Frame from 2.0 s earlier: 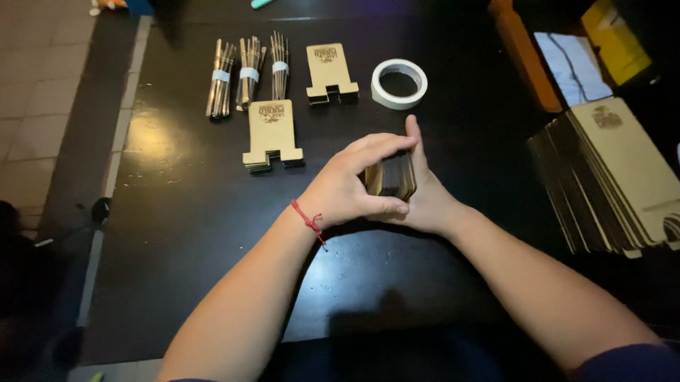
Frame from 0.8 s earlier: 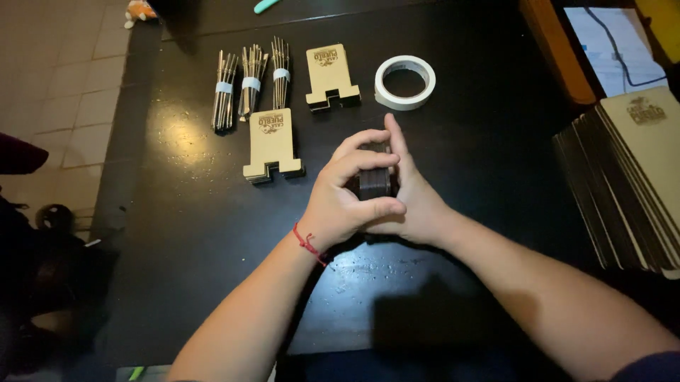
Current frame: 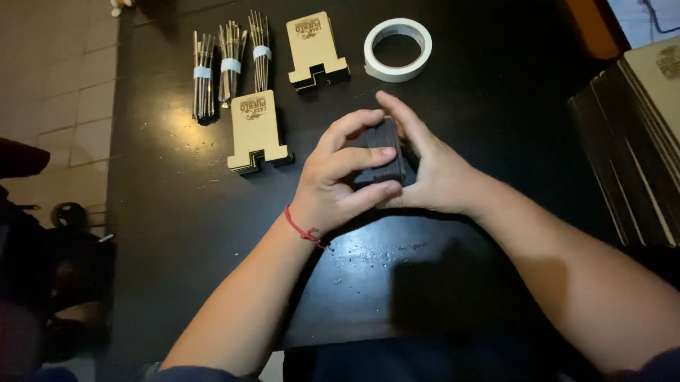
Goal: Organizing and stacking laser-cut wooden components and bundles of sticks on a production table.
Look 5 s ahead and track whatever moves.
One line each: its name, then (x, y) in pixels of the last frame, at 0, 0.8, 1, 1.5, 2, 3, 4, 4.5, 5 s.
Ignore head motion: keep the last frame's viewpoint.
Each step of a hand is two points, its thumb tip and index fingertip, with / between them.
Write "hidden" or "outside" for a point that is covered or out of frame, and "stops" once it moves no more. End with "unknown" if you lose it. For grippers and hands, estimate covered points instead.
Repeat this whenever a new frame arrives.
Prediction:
stack of small notched wooden pieces: (382, 152) (388, 149) (392, 146) (390, 150) (386, 151) (397, 174) (387, 190) (379, 192) (391, 166)
left hand: (403, 186)/(394, 150) (381, 195)/(350, 100) (380, 192)/(345, 96) (389, 194)/(354, 100) (407, 194)/(369, 91) (389, 174)/(385, 133) (389, 170)/(376, 152) (375, 163)/(370, 132) (410, 225)/(370, 99)
right hand: (373, 209)/(379, 98) (380, 198)/(390, 87) (381, 194)/(395, 84) (376, 203)/(391, 91) (367, 204)/(391, 83) (376, 213)/(397, 103) (368, 220)/(366, 125) (385, 209)/(369, 118) (379, 215)/(416, 91)

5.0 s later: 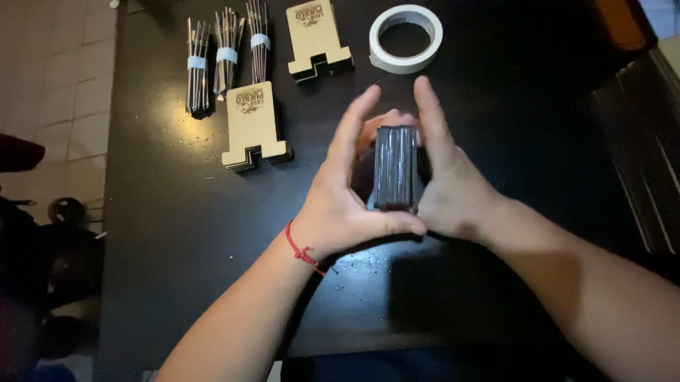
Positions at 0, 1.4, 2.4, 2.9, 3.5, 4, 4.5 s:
stack of small notched wooden pieces: (396, 168) (382, 138) (248, 36) (249, 36) (222, 51) stops
stack of small notched wooden pieces: (253, 125) (253, 125) (253, 125) (253, 125) (253, 123) (264, 129) outside
left hand: (418, 235)/(374, 93) (358, 139)/(351, 92) (80, 101)/(106, 97) (128, 97)/(139, 100) (218, 134)/(225, 134) (224, 147)/(231, 159) (196, 103)/(218, 93)
right hand: (382, 221)/(424, 85) (382, 158)/(439, 46) (262, 57)/outside (263, 65)/outside (236, 128)/(269, 75) (261, 129)/(290, 84) outside

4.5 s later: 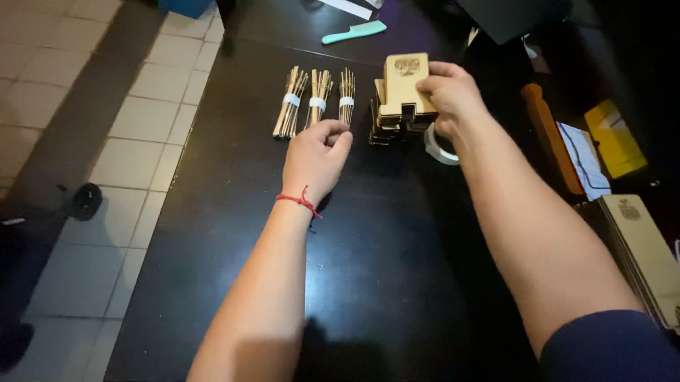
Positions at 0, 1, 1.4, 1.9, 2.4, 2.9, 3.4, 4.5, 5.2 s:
stack of small notched wooden pieces: (391, 115) (423, 121) (429, 119) (426, 119) (425, 120) (422, 122) (416, 119) (411, 126) (411, 126)
stack of long wooden panels: (644, 255) (644, 255) (644, 255) (644, 255) (644, 255) (644, 255) (644, 255) (644, 255) (658, 264)
left hand: (344, 136)/(353, 134) (398, 131)/(389, 95) (401, 109)/(383, 103) (393, 102)/(379, 90) (409, 115)/(390, 89) (410, 110)/(390, 90) (407, 104)/(381, 93) (433, 164)/(428, 121) (438, 174)/(436, 162)
right hand: (418, 87)/(424, 68) (426, 140)/(441, 106) (451, 123)/(441, 111) (453, 125)/(449, 106) (439, 119)/(439, 96) (438, 121)/(439, 101) (442, 114)/(434, 94) (523, 144)/(530, 118) (631, 275)/outside

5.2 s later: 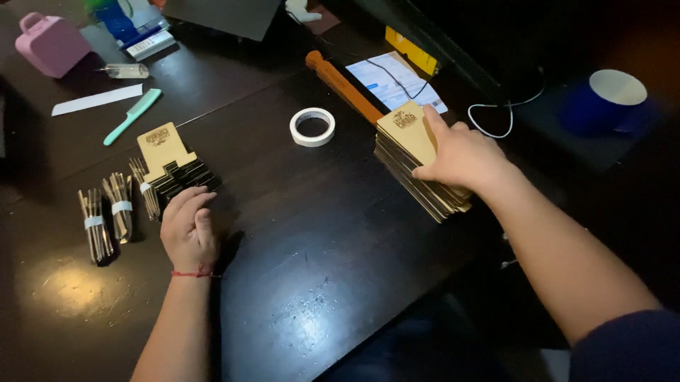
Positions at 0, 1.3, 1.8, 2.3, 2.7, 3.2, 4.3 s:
stack of long wooden panels: (427, 151) (426, 152) (425, 153) (427, 152) (428, 150) (437, 134) (275, 211)
left hand: (204, 212)/(215, 195) (181, 210)/(205, 201) (183, 206)/(206, 201) (200, 205)/(219, 205) (202, 202)/(222, 204) (205, 199)/(220, 201) (314, 249)/(267, 200)
right hand: (411, 175)/(430, 106) (409, 170)/(438, 102) (407, 177)/(434, 112) (412, 173)/(433, 111) (410, 178)/(429, 114) (426, 163)/(450, 88) (291, 289)/(287, 171)

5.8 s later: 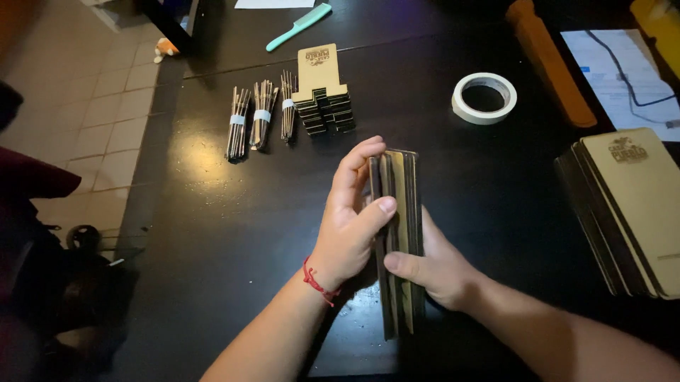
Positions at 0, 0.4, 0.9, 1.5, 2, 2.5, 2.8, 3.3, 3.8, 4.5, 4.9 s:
stack of long wooden panels: (398, 239) (397, 240) (389, 242) (389, 249) (387, 252) (388, 251) (393, 251) (391, 253) (390, 253) (385, 240) (398, 213)
left hand: (393, 200)/(382, 149) (389, 202)/(377, 151) (368, 193)/(366, 153) (394, 204)/(366, 169) (388, 205)/(367, 169) (373, 204)/(367, 158) (376, 207)/(370, 164) (382, 210)/(370, 169) (385, 209)/(370, 169) (420, 248)/(383, 178) (431, 278)/(379, 140)
right hand: (386, 260)/(388, 193) (380, 262)/(385, 185) (383, 263)/(383, 198) (389, 271)/(371, 196) (392, 273)/(368, 194) (386, 272)/(378, 207) (395, 275)/(379, 224) (391, 282)/(375, 219) (391, 284)/(379, 219) (369, 310)/(365, 203) (365, 263)/(389, 160)

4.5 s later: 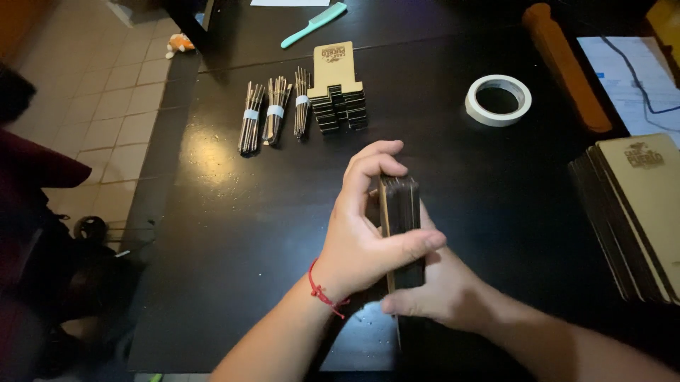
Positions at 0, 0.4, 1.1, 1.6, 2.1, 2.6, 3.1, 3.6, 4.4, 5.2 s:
stack of long wooden panels: (402, 233) (414, 208) (414, 202) (411, 205) (409, 206) (415, 209) (409, 218) (396, 226) (397, 232) (396, 234)
long engraved wooden panel: (650, 202) (650, 202) (650, 202) (650, 202) (650, 202) (650, 202) (650, 202) (650, 202) (648, 212) (426, 207)
left hand: (438, 242)/(403, 172) (448, 272)/(400, 134) (438, 261)/(394, 132) (427, 259)/(395, 142) (427, 273)/(390, 139) (445, 294)/(402, 144) (449, 295)/(447, 218) (429, 275)/(421, 229) (428, 274)/(426, 229) (427, 290)/(418, 224)
right hand: (385, 301)/(380, 198) (379, 257)/(405, 157) (409, 292)/(454, 154) (405, 273)/(447, 155) (404, 275)/(442, 163) (380, 292)/(410, 162) (375, 249)/(377, 179) (567, 220)/(623, 161) (640, 244)/outside (415, 295)/(444, 176)

